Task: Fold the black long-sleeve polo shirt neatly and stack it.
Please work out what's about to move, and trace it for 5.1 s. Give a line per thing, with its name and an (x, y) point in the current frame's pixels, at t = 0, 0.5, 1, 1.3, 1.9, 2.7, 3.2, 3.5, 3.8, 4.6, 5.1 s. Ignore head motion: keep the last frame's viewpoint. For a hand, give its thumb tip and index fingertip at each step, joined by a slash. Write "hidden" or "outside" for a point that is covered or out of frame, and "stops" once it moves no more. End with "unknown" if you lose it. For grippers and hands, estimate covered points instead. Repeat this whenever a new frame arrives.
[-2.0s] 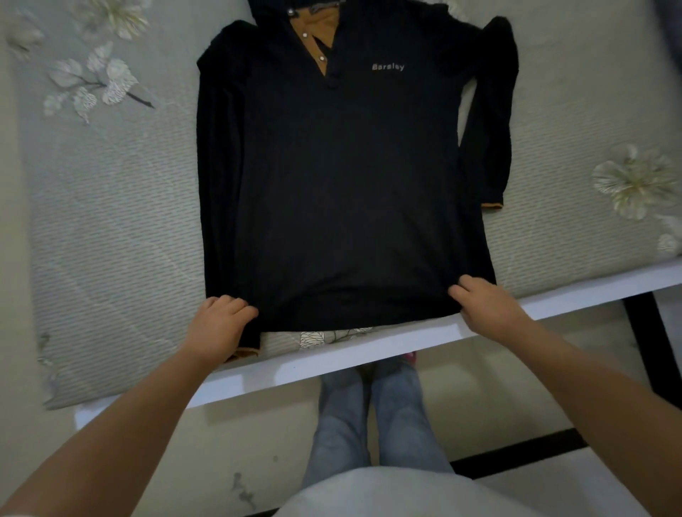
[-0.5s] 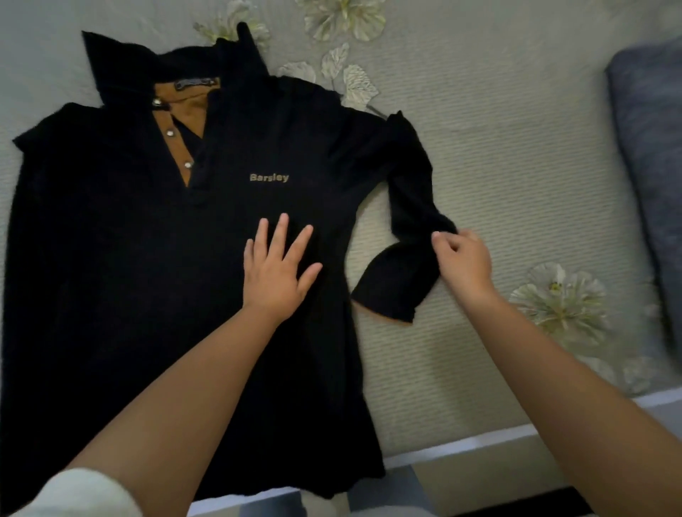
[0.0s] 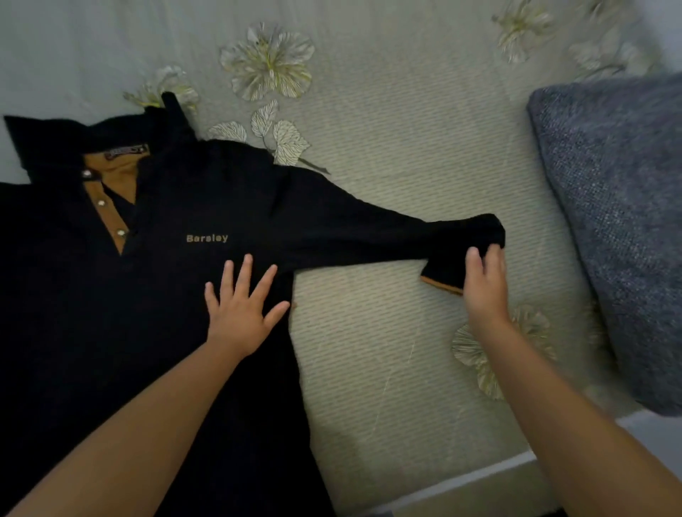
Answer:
black long-sleeve polo shirt: (149, 336) (110, 399) (125, 371) (149, 360) (107, 355) (130, 320) (139, 334) (130, 345) (118, 359) (52, 412) outside
left hand: (283, 300)/(268, 260) outside (80, 327)/(66, 291) (131, 306)/(132, 285) outside (26, 207)/(28, 219) (44, 303)/(50, 260) (32, 303)/(64, 260) (27, 319)/(35, 288) outside outside
right hand: (472, 246)/(491, 235) (134, 328)/(99, 318) (206, 310)/(203, 284) (225, 290)/(233, 268) (218, 244)/(216, 226) (235, 136)/(270, 134) (257, 263)/(236, 232) (246, 281)/(247, 255) (187, 300)/(234, 255) (80, 437)/(64, 394) (48, 370)/(54, 313)

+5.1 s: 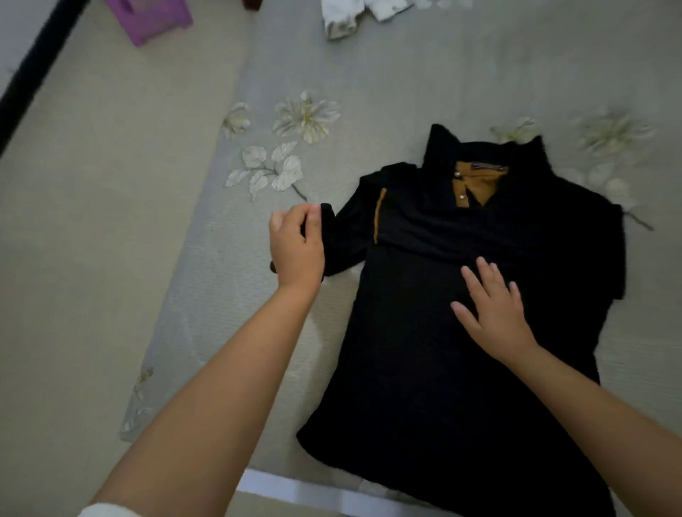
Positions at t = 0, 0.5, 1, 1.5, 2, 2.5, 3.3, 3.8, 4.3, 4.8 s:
black long-sleeve polo shirt: (469, 325) (501, 318) (476, 312) (479, 308) (483, 291) (479, 287) (502, 277) (475, 300) (468, 298) (454, 290)
left hand: (310, 207)/(317, 209) (516, 218)/(511, 199) (431, 269)/(419, 242) (435, 238)/(425, 216) (419, 191)/(412, 208) (426, 180)/(412, 178) (424, 149)/(428, 151) (406, 253)/(404, 251) (414, 244)/(405, 218) (381, 244)/(371, 235)
right hand: (452, 300)/(464, 263) (579, 337)/(589, 319) (545, 283)/(558, 287) (607, 254)/(623, 249) (615, 232)/(614, 244) (604, 234)/(617, 241) (652, 165)/(671, 153) (601, 278)/(601, 273) (519, 245)/(527, 225) (381, 198)/(382, 186)

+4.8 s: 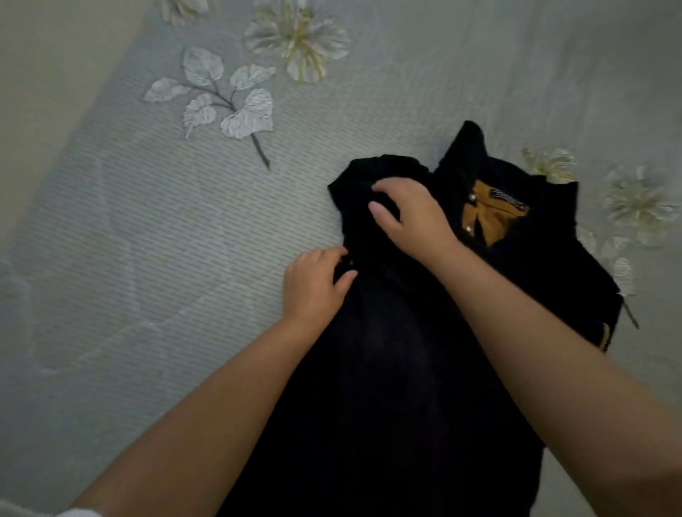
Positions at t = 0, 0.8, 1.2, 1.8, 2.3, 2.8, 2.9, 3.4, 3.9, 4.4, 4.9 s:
black long-sleeve polo shirt: (426, 357) (410, 341) (425, 336) (419, 342) (422, 354) (425, 366) (423, 372) (426, 400) (440, 425) (430, 393) (411, 514)
left hand: (351, 264)/(341, 245) (309, 257)/(307, 264) (336, 242)/(336, 217) (296, 264)/(293, 259) (361, 285)/(358, 251) (336, 468)/(350, 422) outside/(319, 475) outside/(276, 473) outside outside/(268, 484) outside
right hand: (370, 205)/(375, 186) (340, 133)/(344, 145) (351, 147)/(354, 158) (334, 140)/(347, 146) (456, 316)/(474, 292) (501, 471)/(527, 443) outside/(516, 499) outside outside outside outside

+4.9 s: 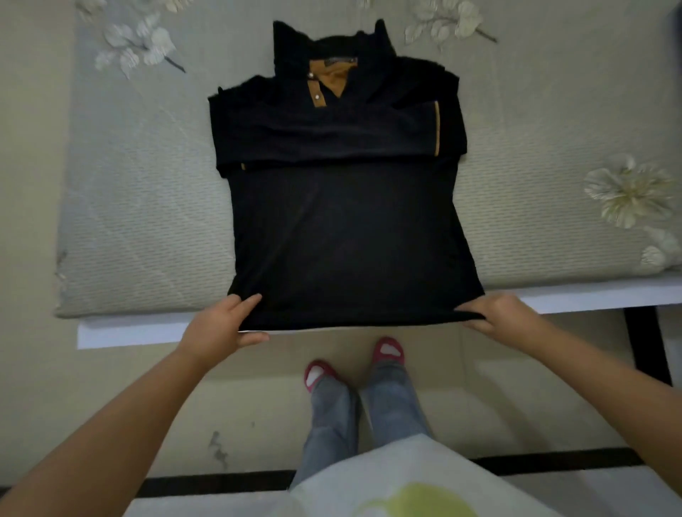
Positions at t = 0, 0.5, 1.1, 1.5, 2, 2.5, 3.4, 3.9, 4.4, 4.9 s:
black long-sleeve polo shirt: (343, 192) (345, 153) (339, 120) (341, 126) (339, 120) (337, 117) (418, 133) (375, 144) (356, 165) (354, 162)
left hand: (281, 322)/(258, 297) (243, 133)/(220, 107) (252, 10)/(230, 24) (238, 1)/(228, 19) (285, 128)/(273, 143) (360, 107)/(363, 84) (489, 68)/(479, 47) (351, 93)/(360, 92) (287, 173)/(300, 169) (288, 220)/(330, 181)
right hand: (455, 316)/(448, 297) (435, 103)/(453, 104) (404, 3)/outside (402, 17)/(414, 2) (384, 117)/(399, 130) (431, 133)/(466, 135) (519, 100)/(536, 115) (364, 188)/(383, 163) (331, 258)/(338, 223) (319, 237)/(320, 231)

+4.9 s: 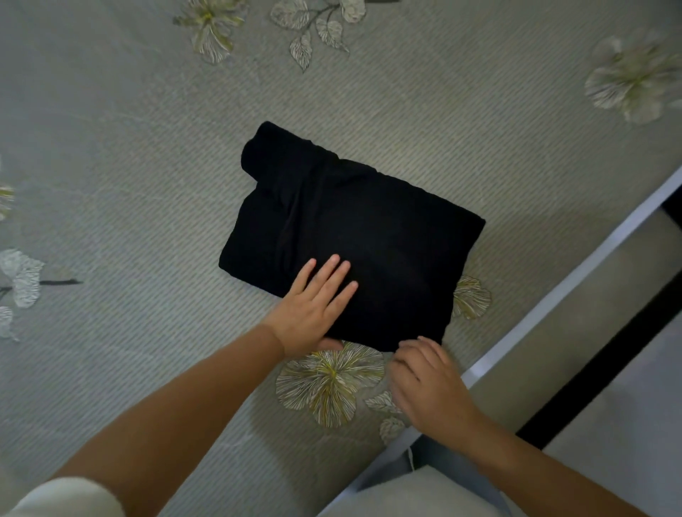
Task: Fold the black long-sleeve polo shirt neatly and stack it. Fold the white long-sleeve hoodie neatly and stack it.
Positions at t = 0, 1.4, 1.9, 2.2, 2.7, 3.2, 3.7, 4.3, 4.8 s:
black long-sleeve polo shirt: (352, 243) (435, 245) outside outside outside outside outside outside hidden
left hand: (332, 356)/(342, 282) (418, 224)/(415, 180) outside outside outside outside outside outside outside
right hand: (396, 370)/(387, 356) (514, 285)/(522, 157) outside outside outside outside outside outside outside

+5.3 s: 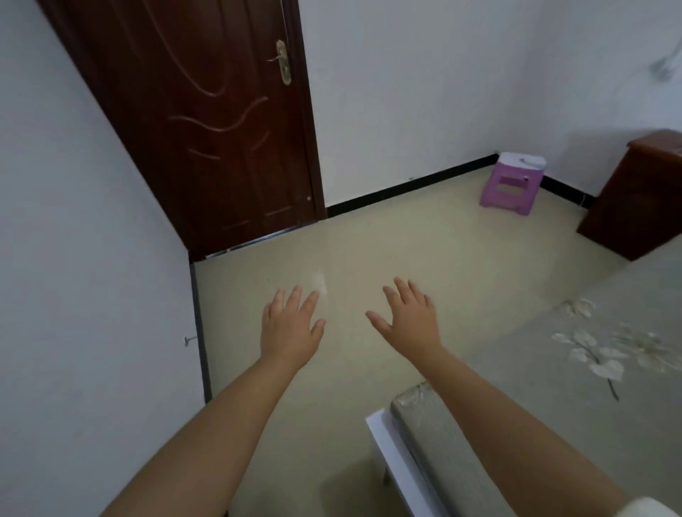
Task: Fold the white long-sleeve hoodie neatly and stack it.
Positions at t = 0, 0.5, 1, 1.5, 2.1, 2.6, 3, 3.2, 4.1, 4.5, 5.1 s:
left hand: (322, 313)/(314, 283) (340, 175)/(343, 158) (480, 137)/(490, 124) (614, 131)/(631, 118) outside outside outside outside outside outside outside
right hand: (369, 310)/(385, 284) (365, 183)/(386, 173) (505, 151)/(533, 145) (644, 158)/(680, 159) outside outside outside outside outside outside outside

